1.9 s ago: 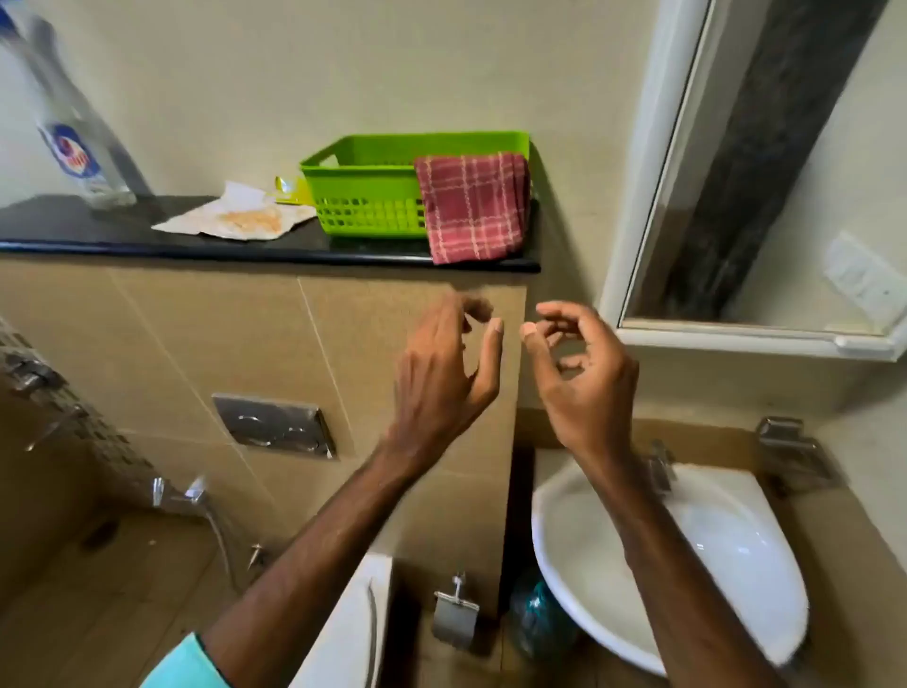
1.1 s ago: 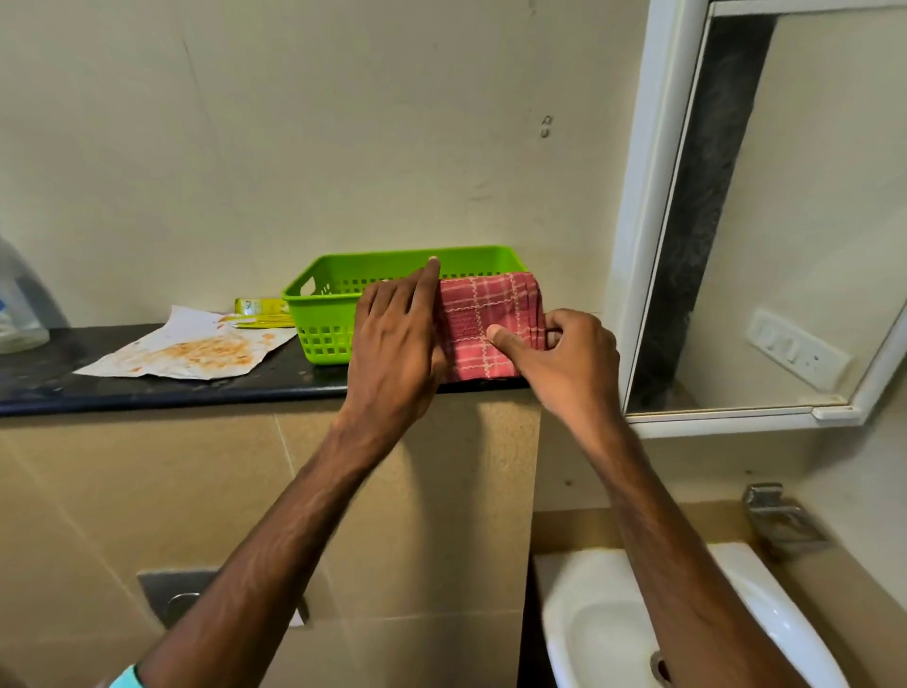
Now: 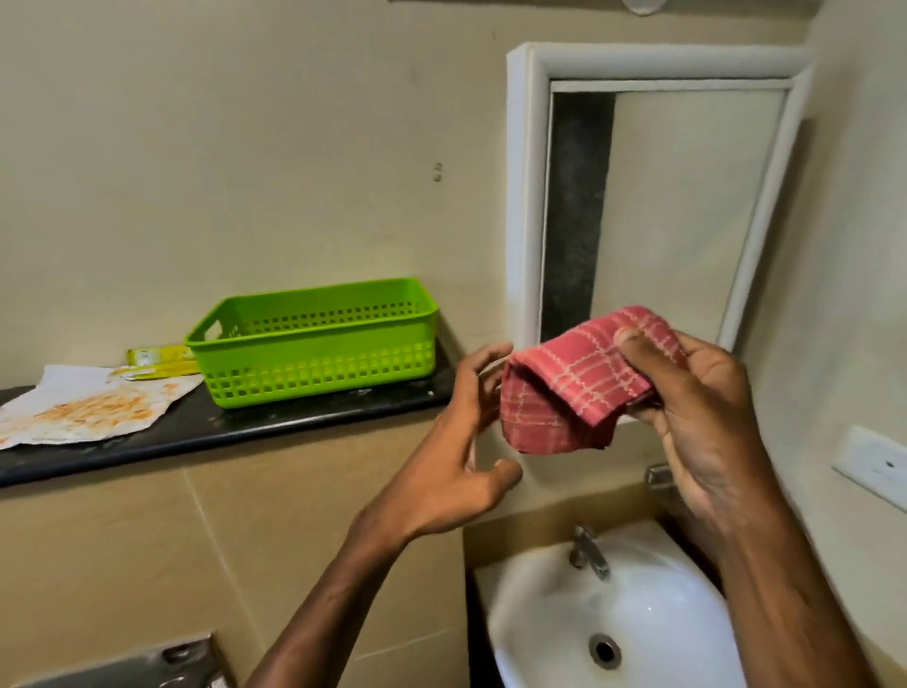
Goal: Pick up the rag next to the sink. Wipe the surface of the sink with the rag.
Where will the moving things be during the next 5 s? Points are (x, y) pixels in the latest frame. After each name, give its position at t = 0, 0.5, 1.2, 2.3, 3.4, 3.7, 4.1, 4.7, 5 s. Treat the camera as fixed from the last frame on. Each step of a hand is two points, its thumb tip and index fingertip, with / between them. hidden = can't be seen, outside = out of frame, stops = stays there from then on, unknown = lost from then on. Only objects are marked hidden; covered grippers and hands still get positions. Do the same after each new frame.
red checkered rag: (584, 379) (629, 592) (636, 608) (584, 658) (570, 630) (606, 612) (596, 594) (530, 587) (502, 589)
left hand: (506, 466)/(509, 352) (615, 523)/(628, 529) (608, 669)/(606, 640) (571, 638)/(585, 652) (533, 571)/(576, 635) (550, 560)/(574, 596) (522, 624)/(524, 627) (506, 639)/(488, 627) (507, 639)/(497, 637)
right hand: (624, 336)/(616, 330) (662, 579)/(651, 499) (661, 541)/(658, 532) (582, 633)/(582, 614) (549, 670)/(557, 623) (596, 610)/(592, 591) (597, 589)/(590, 580) (536, 592)/(522, 572) (502, 623)/(489, 585)

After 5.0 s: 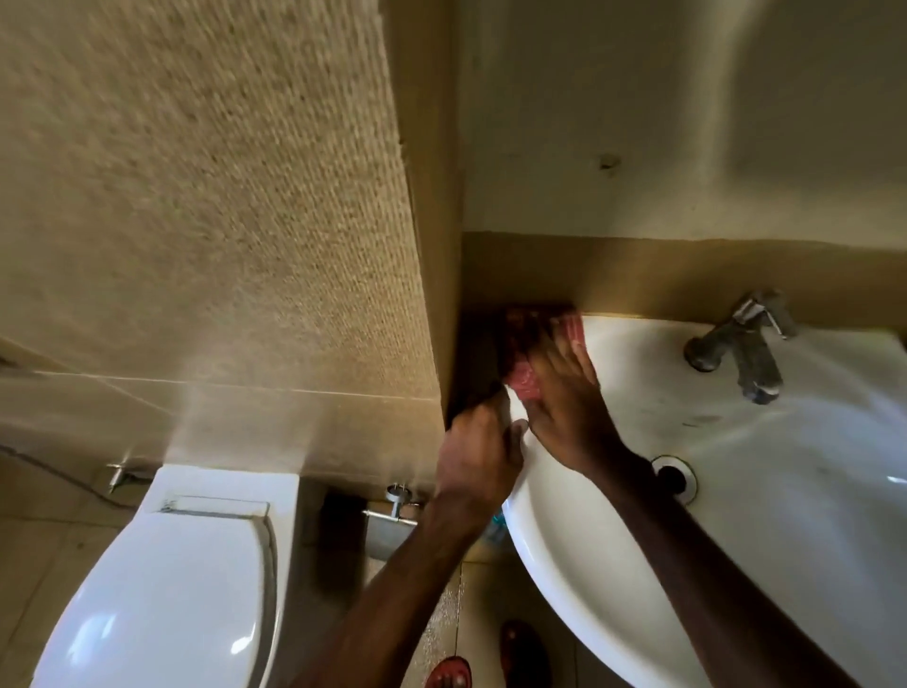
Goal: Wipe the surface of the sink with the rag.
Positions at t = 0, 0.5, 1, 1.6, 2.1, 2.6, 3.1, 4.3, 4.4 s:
red checkered rag: (541, 348) (528, 371) (536, 376) (539, 362) (575, 352) (619, 342) (644, 353) (645, 344) (641, 343)
left hand: (522, 419)/(508, 409) (498, 452)/(502, 397) (507, 416)/(489, 360) (505, 393)/(501, 364) (546, 380)/(540, 342) (530, 399)/(546, 354) (530, 403)/(548, 351) (538, 390)/(520, 390) (536, 386)/(520, 383)
right hand: (522, 393)/(521, 335) (502, 405)/(513, 358) (501, 433)/(508, 372) (511, 413)/(517, 357) (548, 384)/(560, 336) (594, 361)/(618, 319) (624, 373)/(653, 336) (640, 357)/(647, 324) (627, 355)/(640, 323)

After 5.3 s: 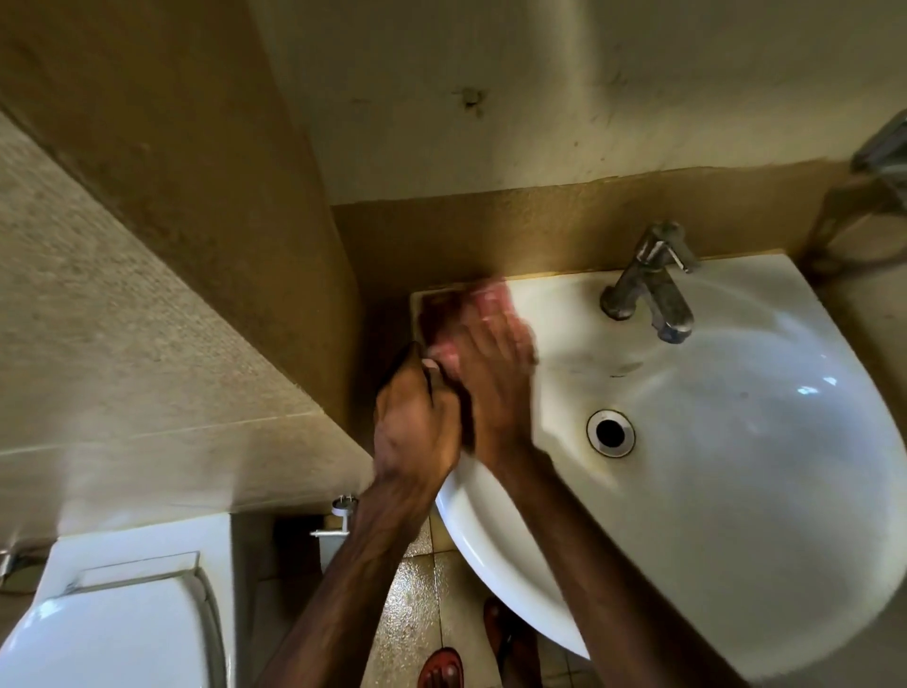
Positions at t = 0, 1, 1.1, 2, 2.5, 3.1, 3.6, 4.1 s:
red checkered rag: (476, 319) (470, 356) (471, 395) (462, 452) (559, 361) (496, 369) (507, 365) (517, 361)
left hand: (428, 365)/(427, 364) (407, 356)/(395, 334) (416, 358)/(418, 348) (443, 359)/(454, 385) (508, 359)/(479, 352) (470, 365)/(481, 350) (459, 354)/(464, 335) (463, 358)/(466, 328)
right hand: (442, 351)/(444, 307) (446, 420)/(435, 362) (447, 468)/(438, 411) (442, 466)/(481, 405) (531, 358)/(540, 367) (456, 408)/(512, 365) unknown

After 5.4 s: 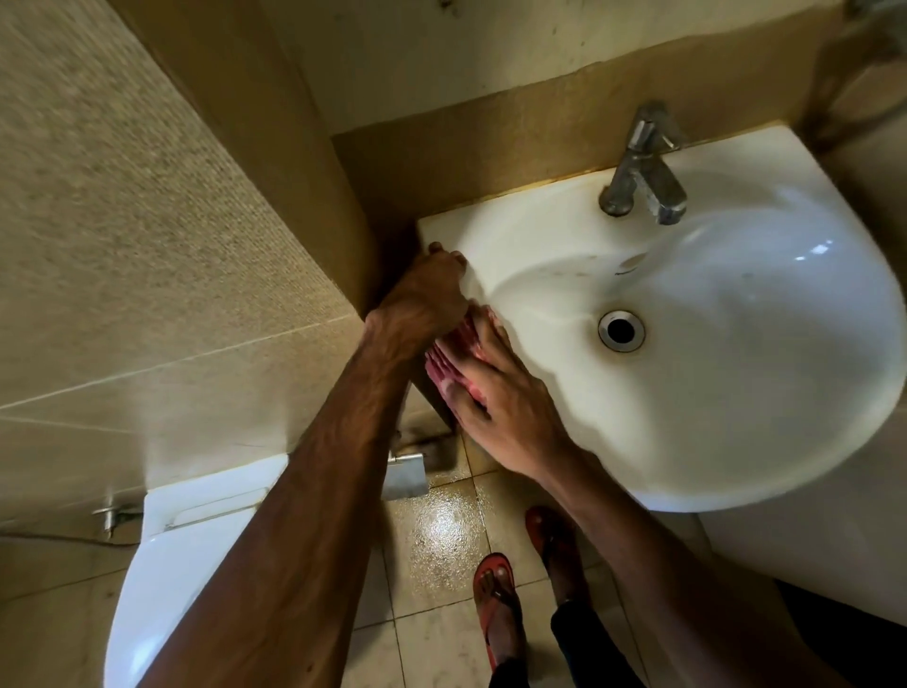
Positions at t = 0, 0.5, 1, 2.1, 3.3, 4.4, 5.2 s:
red checkered rag: (458, 357) (492, 422) (486, 419) (516, 386) (477, 409) (478, 418) (532, 470)
right hand: (449, 381)/(440, 328) (491, 461)/(485, 386) (494, 419)/(485, 364) (517, 393)/(507, 352) (484, 436)/(470, 372) (493, 471)/(460, 445) (546, 503)/(505, 457)

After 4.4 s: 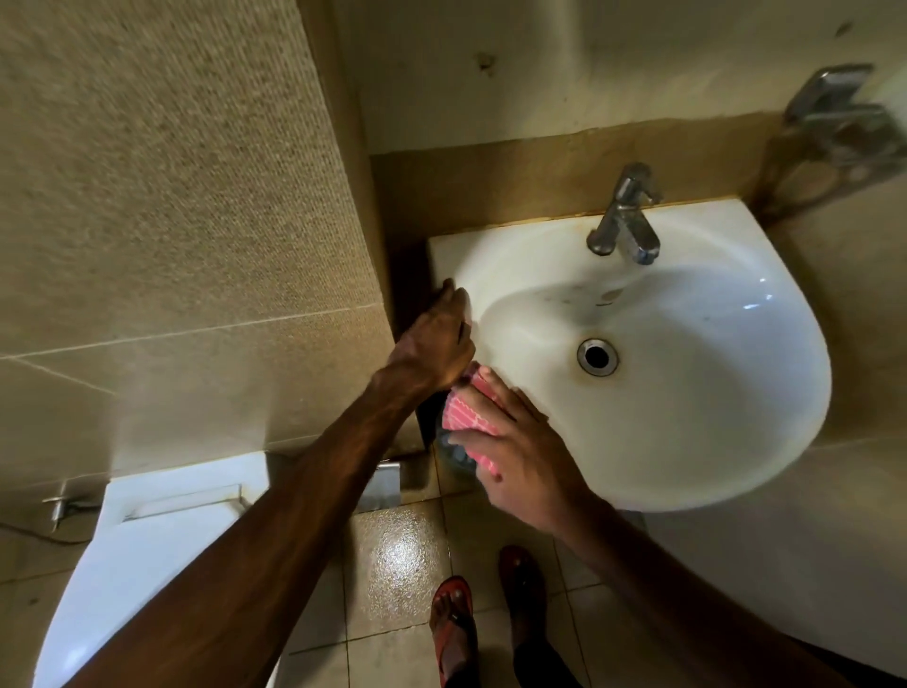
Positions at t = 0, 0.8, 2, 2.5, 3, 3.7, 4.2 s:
red checkered rag: (471, 416) (518, 464) (577, 398) (582, 384) (547, 404) (592, 308) (509, 296)
left hand: (458, 333)/(453, 310) (502, 372)/(471, 335) (495, 374)/(474, 330) (500, 378)/(475, 330) (495, 345)/(491, 308) (463, 295)/(478, 261) (471, 281)/(475, 254)
right hand: (481, 466)/(453, 440) (528, 497)/(496, 449) (566, 389)/(588, 360) (573, 383)/(590, 355) (559, 438)/(550, 406) (604, 308)/(646, 294) (495, 328)/(537, 276)

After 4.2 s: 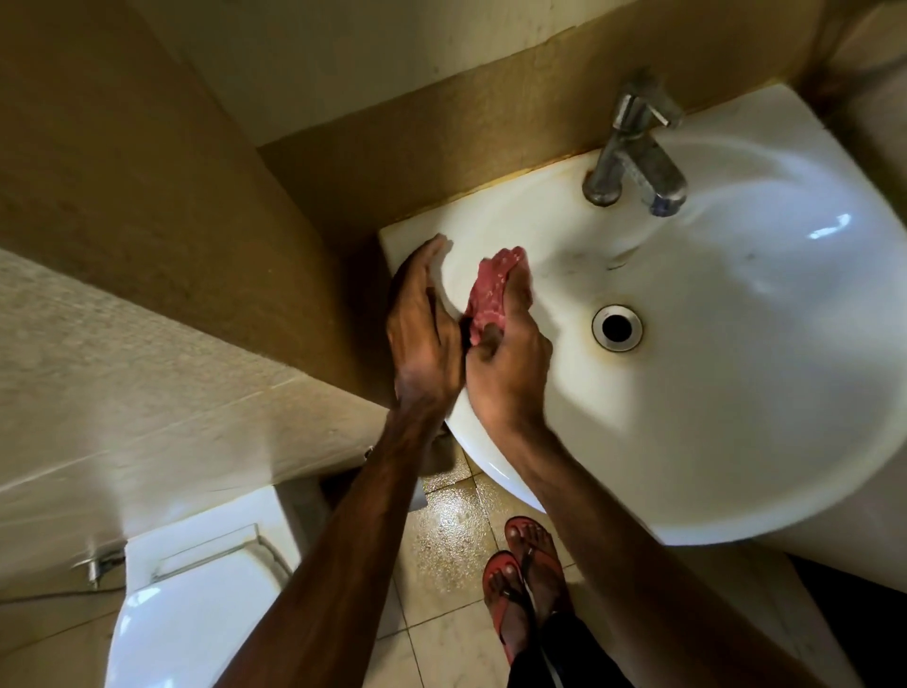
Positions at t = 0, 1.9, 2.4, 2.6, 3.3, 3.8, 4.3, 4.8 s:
red checkered rag: (493, 291) (613, 280) (509, 309) (556, 324) (572, 489) (579, 483) (691, 523) (713, 520)
left hand: (442, 283)/(440, 244) (483, 274)/(465, 235) (495, 284)/(468, 238) (471, 283)/(468, 236) (462, 287)/(467, 249) (503, 340)/(517, 297) (521, 367)/(536, 333) (527, 377)/(540, 352)
right hand: (483, 333)/(524, 258) (636, 265)/(677, 257) (497, 327)/(497, 286) (555, 358)/(527, 300) (565, 528)/(560, 448) (547, 513)/(509, 467) (642, 533)/(605, 483) (695, 558)/(645, 485)

